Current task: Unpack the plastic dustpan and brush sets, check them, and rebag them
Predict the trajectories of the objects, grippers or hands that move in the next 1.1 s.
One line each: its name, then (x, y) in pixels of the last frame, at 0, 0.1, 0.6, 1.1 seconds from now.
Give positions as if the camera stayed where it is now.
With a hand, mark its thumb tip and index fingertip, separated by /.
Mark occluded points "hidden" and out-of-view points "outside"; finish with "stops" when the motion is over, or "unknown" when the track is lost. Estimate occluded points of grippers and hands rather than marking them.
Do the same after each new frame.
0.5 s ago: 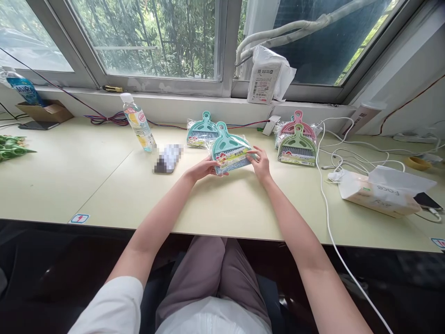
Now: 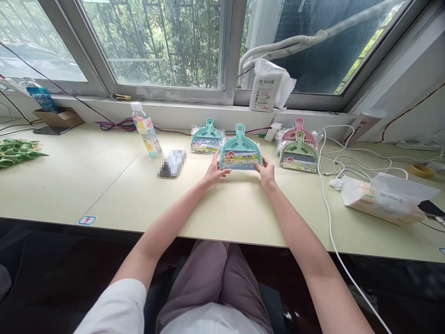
bagged teal dustpan and brush set: (241, 151) (237, 151) (231, 155) (229, 153)
left hand: (232, 171)/(220, 148) (224, 161)/(218, 151) (206, 157)/(210, 157) (202, 155)/(207, 150)
right hand: (254, 161)/(258, 155) (251, 162)/(255, 156) (239, 168)/(244, 162) (239, 166)/(242, 159)

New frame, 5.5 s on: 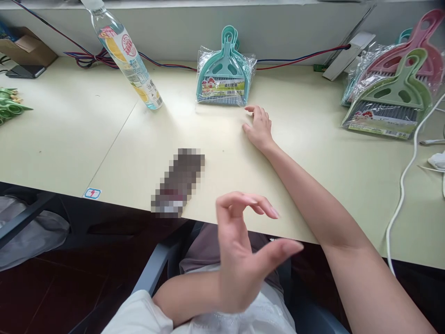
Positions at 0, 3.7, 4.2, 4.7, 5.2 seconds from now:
green dustpan: (391, 102) (330, 111) (316, 125) (315, 142) (332, 114)
green hand brush with gray bristles: (391, 103) (330, 111) (315, 124) (313, 141) (331, 112)
colorful paper label card: (382, 123) (329, 133) (328, 137) (336, 146) (343, 127)
clear plastic bag: (389, 108) (348, 106) (328, 108) (302, 135) (287, 91)
left hand: (304, 248)/(263, 207) (282, 110)/(281, 116) (260, 99)/(267, 105) (274, 112)/(271, 120) (245, 93)/(214, 81)
right hand: (246, 125)/(244, 108) (315, 127)/(321, 120) (324, 127)/(331, 116) (328, 137)/(329, 123) (344, 121)/(349, 115)

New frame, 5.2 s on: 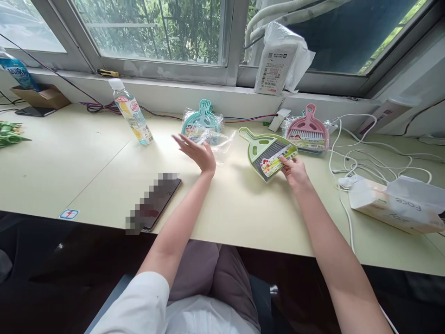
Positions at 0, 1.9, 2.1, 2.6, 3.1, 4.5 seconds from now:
green dustpan: (268, 153) (254, 167) (247, 167) (245, 167) (254, 176) (260, 185)
green hand brush with gray bristles: (268, 152) (320, 169) (294, 175) (285, 179) (283, 177) (257, 183)
colorful paper label card: (277, 161) (294, 171) stops
clear plastic bag: (211, 143) (199, 153) stops
left hand: (211, 139)/(192, 131) (238, 154)/(243, 156) (231, 155)/(234, 157) (229, 155)/(231, 157) (239, 161)/(237, 167) (257, 167)/(254, 164)
right hand: (281, 158)/(285, 154) (307, 155)/(296, 152) (300, 156)/(297, 161) (280, 170)/(287, 170) (276, 166)/(279, 165) (259, 168)/(258, 165)

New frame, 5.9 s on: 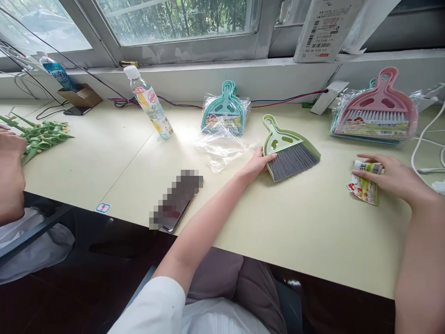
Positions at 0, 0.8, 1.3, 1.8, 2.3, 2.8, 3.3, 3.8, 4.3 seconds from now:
green dustpan: (289, 151) (295, 152) (292, 150) (291, 143) (295, 144) (289, 148) (288, 153) (283, 155) (288, 147)
green hand brush with gray bristles: (289, 151) (294, 150) (292, 149) (291, 141) (294, 143) (288, 146) (287, 150) (281, 153) (286, 145)
colorful paper label card: (366, 181) (306, 164) (303, 166) (308, 158) (315, 159) (308, 162) (306, 165) (302, 168) (306, 163)
clear plastic bag: (222, 148) (222, 148) (222, 148) (222, 148) (222, 148) (226, 153) (239, 120) (264, 118) (301, 117)
left hand: (278, 154)/(275, 147) (292, 165)/(280, 149) (287, 164)/(280, 148) (282, 158)/(276, 142) (251, 136)/(252, 133) (241, 149)/(239, 148) (233, 140)/(236, 133) (254, 138)/(255, 137) (268, 139)/(264, 132)
right hand: (352, 170)/(355, 159) (307, 156)/(325, 141) (301, 159)/(315, 144) (310, 152)/(315, 143) (304, 155)/(309, 149) (301, 156)/(306, 150) (301, 158)/(307, 151) (296, 160)/(298, 153) (301, 157)/(302, 151)

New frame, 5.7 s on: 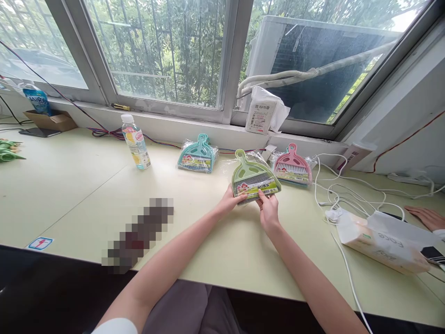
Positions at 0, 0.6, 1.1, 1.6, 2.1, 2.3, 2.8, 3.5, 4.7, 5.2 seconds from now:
green dustpan: (253, 177) (247, 172) (242, 172) (243, 171) (245, 171) (247, 169) (253, 172) (256, 176) stops
green hand brush with gray bristles: (252, 176) (246, 171) (242, 171) (243, 171) (245, 171) (247, 169) (253, 172) (256, 176) stops
colorful paper label card: (257, 188) (250, 182) (246, 181) (246, 179) (248, 180) (251, 180) (256, 183) (257, 187) (252, 186) (253, 188)
clear plastic bag: (253, 173) (247, 169) (243, 170) (243, 170) (246, 169) (248, 168) (255, 170) (256, 174) (250, 175) (253, 176)
left hand: (251, 195)/(244, 183) (244, 190)/(241, 181) (238, 187)/(235, 180) (240, 188)/(233, 180) (243, 188)/(234, 181) (244, 190)/(234, 182) (249, 193)/(240, 184) (245, 185)/(243, 178) (214, 172)/(234, 166) (224, 175)/(246, 179)
right hand: (259, 190)/(262, 186) (264, 184)/(260, 186) (258, 186)/(257, 191) (266, 191)/(267, 184) (264, 190)/(267, 180) (263, 189)/(270, 178) (267, 187)/(272, 188) (262, 187)/(263, 185) (257, 188)/(258, 185) (257, 190)/(259, 187)

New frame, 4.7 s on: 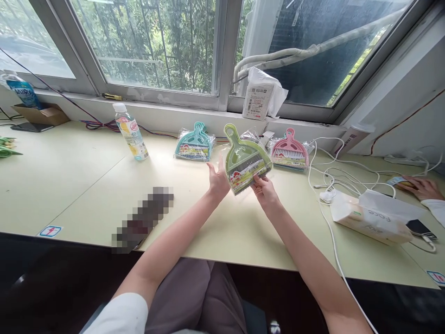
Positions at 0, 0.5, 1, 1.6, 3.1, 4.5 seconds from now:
green dustpan: (246, 161) (249, 163) (250, 165) (234, 158) (246, 169) (194, 144)
green hand brush with gray bristles: (246, 161) (249, 163) (250, 165) (233, 158) (246, 169) (194, 145)
colorful paper label card: (248, 172) (249, 173) (251, 173) (235, 165) (246, 177) (192, 153)
clear plastic bag: (246, 160) (249, 161) (249, 163) (234, 159) (246, 170) (194, 145)
left hand: (211, 159)/(230, 152) (221, 162)/(242, 165) (244, 176)/(243, 168) (226, 169)/(224, 161) (238, 174)/(236, 167) (119, 221)/(79, 193)
right hand: (253, 173)/(255, 170) (253, 175)/(256, 172) (257, 175)/(257, 172) (260, 172)/(256, 173) (262, 175)/(268, 168) (203, 160)/(205, 155)

